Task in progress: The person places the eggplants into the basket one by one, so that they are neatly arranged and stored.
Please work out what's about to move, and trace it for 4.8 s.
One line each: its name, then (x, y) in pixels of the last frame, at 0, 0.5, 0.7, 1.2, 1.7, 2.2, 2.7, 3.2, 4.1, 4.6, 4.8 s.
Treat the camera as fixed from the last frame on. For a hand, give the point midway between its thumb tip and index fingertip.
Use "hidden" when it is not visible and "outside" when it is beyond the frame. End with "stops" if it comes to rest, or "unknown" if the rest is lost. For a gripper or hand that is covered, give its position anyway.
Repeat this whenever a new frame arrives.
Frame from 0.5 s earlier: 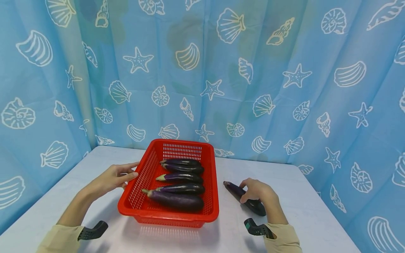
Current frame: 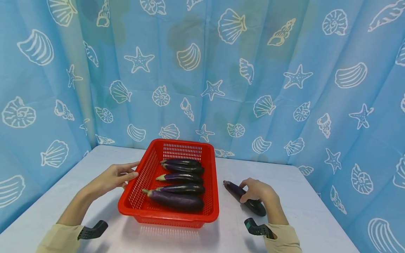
slender dark purple eggplant: (245, 199) (249, 195) (249, 193) (248, 182) (239, 174) (222, 168) (206, 168) (190, 169) (183, 177) stops
right hand: (243, 192) (246, 189) (246, 188) (244, 178) (235, 170) (219, 167) (205, 167) (192, 168) (184, 175) stops

